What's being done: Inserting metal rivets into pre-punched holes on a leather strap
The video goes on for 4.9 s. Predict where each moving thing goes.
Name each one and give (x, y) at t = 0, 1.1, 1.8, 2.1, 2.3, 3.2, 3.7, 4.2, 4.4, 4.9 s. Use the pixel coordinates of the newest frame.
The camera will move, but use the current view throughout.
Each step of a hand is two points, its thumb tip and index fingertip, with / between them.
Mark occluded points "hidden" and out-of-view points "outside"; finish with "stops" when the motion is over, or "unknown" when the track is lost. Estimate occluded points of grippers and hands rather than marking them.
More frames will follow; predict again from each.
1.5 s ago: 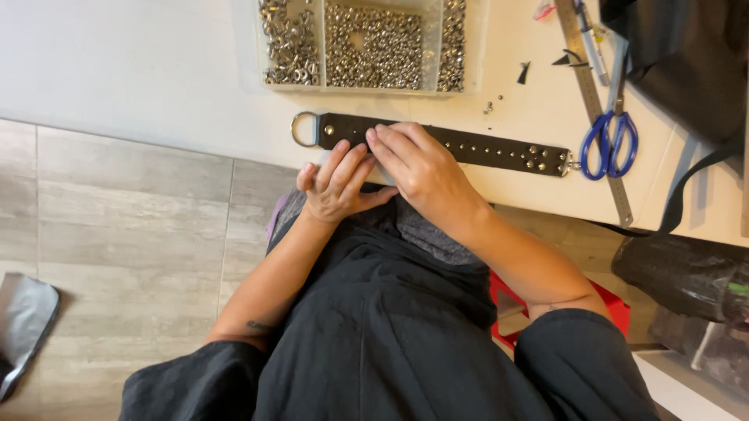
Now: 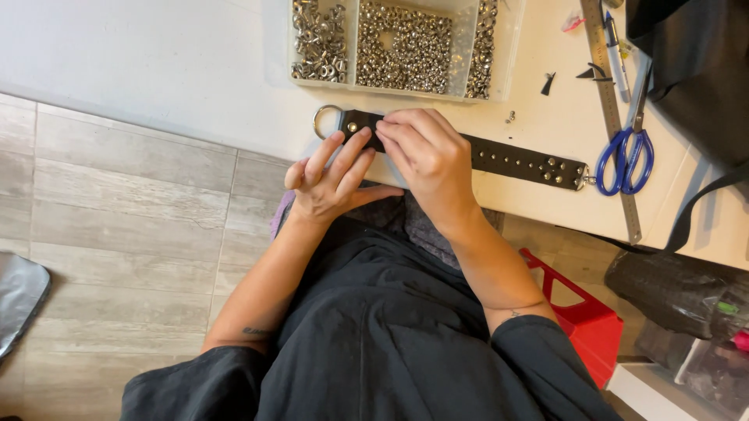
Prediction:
few small silver rivet caps: (510, 117) (510, 117) (515, 114) (519, 115) (521, 117) (483, 51) (467, 20) (489, 49) hidden hidden
left hand: (398, 182)/(371, 147) (392, 184)/(369, 151) (345, 168)/(324, 125) (342, 174)/(325, 125) (338, 177)/(326, 128) (335, 186)/(331, 144) (334, 184)/(328, 138) (332, 165)/(321, 134) (344, 136)/(325, 113) (357, 136)/(353, 107)
right hand: (380, 124)/(378, 126) (428, 152)/(421, 139) (524, 119)/(514, 113) (530, 116)/(520, 114) (530, 115)/(523, 117) (487, 48)/(487, 58) (478, 23)/(468, 29) (484, 62)/(489, 40) (469, 67)/(481, 44) (497, 38)/(501, 28)

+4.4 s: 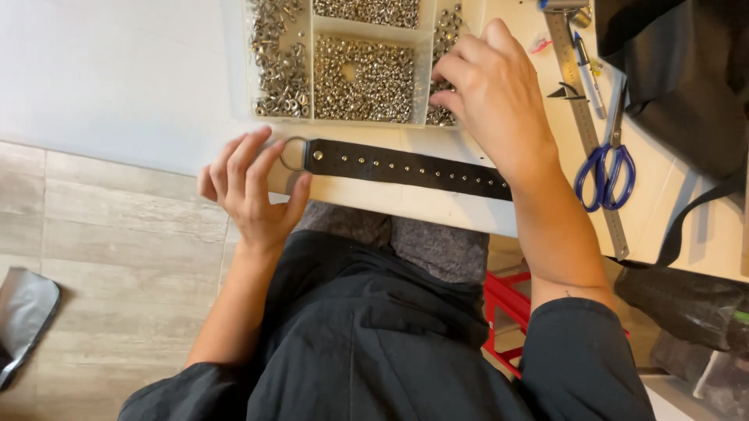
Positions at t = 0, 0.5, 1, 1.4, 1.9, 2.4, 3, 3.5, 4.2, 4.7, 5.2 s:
black studded leather strap: (426, 171) (424, 171) (412, 174) (405, 176) (392, 178) (354, 167) stops
small silver rivet cap: hidden hidden hidden hidden hidden hidden hidden (504, 128) (514, 188) (468, 190) (470, 190)
left hand: (303, 169)/(283, 148) (317, 168)/(307, 142) (292, 161)/(288, 141) (277, 154)/(273, 139) (254, 145)/(252, 137) (201, 128)/(188, 115) (197, 125)/(193, 120) (357, 207)/(351, 200) (478, 232)/(479, 207) (464, 227)/(467, 213) (460, 227)/(464, 210)
right hand: (429, 96)/(437, 75) (449, 71)/(449, 62) (549, 183)/(551, 160) (538, 213)/(552, 194) (539, 221)/(546, 195) (465, 134)/(471, 127) (391, 85)/(393, 87) (512, 128)/(515, 130) (525, 177)/(530, 179) (481, 187)/(482, 191) (474, 199)/(472, 193)

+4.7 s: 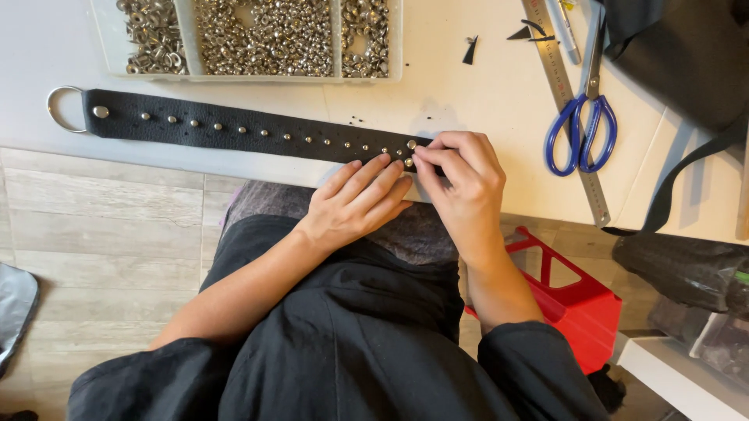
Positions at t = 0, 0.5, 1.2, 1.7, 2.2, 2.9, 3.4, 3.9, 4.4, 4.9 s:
right hand: (419, 146)/(420, 151) (413, 161)/(409, 154) (418, 146)/(421, 147) (420, 146)/(421, 155) (409, 166)/(410, 155) (407, 169)/(408, 155) (440, 174)/(458, 133) (449, 171)/(454, 141) (467, 171)/(471, 138) (433, 156)/(470, 100)

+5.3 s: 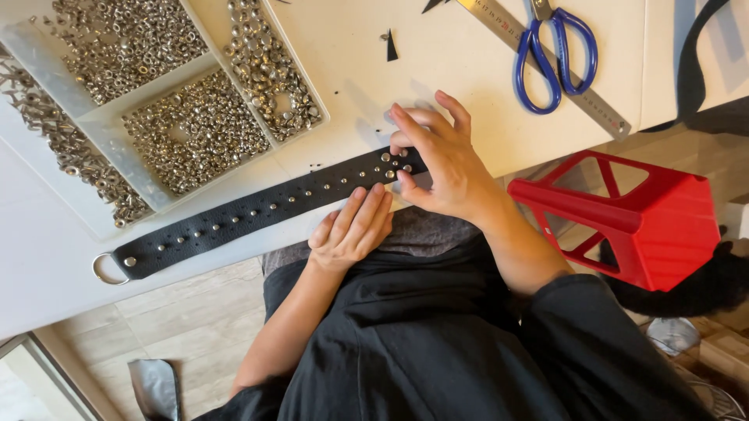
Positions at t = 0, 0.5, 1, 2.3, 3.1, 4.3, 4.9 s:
left hand: (390, 216)/(395, 196) (388, 215)/(395, 197) (388, 218)/(394, 198) (377, 220)/(388, 198) (377, 221)/(388, 198) outside (204, 298)/(201, 279)
right hand: (397, 166)/(395, 107) (397, 167)/(394, 110) (398, 177)/(403, 119) (547, 130)/(511, 158) (393, 173)/(391, 129) (462, 155)/(443, 142) (168, 103)/(164, 97)

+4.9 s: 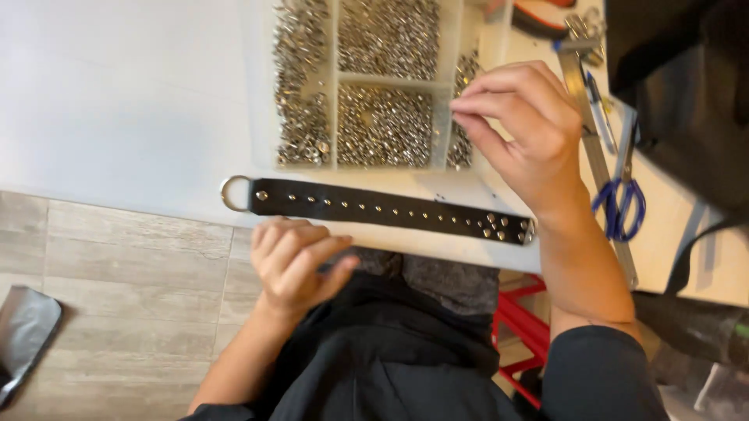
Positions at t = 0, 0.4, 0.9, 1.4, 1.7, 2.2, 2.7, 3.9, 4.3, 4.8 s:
black studded leather strap: (391, 210) (391, 210) (391, 210) (392, 208) (393, 211) (418, 204) (410, 213) stops
pinch of silver rivet posts: hidden hidden hidden hidden hidden hidden hidden (313, 59) (484, 120) (482, 171)
left hand: (357, 261)/(349, 242) (318, 225)/(315, 191) (324, 219)/(286, 192) (284, 201)/(266, 173) (278, 200)/(264, 199) (285, 204)/(300, 212) (310, 226)/(271, 176) (308, 224)/(281, 190) (316, 217)/(287, 179) (329, 248)/(306, 217)
right hand: (450, 109)/(457, 105) (390, 18)/(373, 9) (398, 57)/(381, 25) (496, 195)/(507, 170) (510, 244)/(513, 223) (543, 225)/(534, 223) (402, 143)/(394, 135) (307, 85)/(301, 80) (474, 138)/(474, 135) (487, 184)/(490, 169)

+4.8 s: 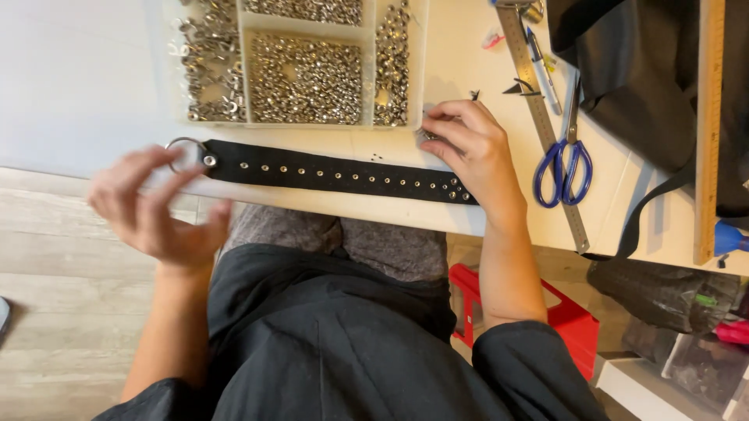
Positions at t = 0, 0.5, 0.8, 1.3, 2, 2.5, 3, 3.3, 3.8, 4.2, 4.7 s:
black studded leather strap: (344, 175) (334, 178) (330, 182) (327, 179) (328, 176) (328, 175) (326, 176) (325, 175) (324, 172) stops
left hand: (231, 200)/(207, 168) (425, 192)/(418, 169) (423, 203)/(418, 174) (424, 197)/(424, 181) (431, 186)/(430, 180) (431, 190)/(427, 186) (412, 207)/(406, 169) (414, 204)/(406, 173) (415, 186)/(402, 175) (413, 174)/(408, 174) (414, 174)/(406, 175)
right hand: (421, 141)/(422, 123) (437, 131)/(440, 127) (464, 140)/(467, 129) (461, 178)/(462, 176) (438, 185)/(443, 185) (432, 183)/(443, 178) (440, 142)/(451, 135) (474, 148)/(482, 144) (461, 171)/(462, 163) (422, 185)/(423, 186) (416, 184)/(424, 184)

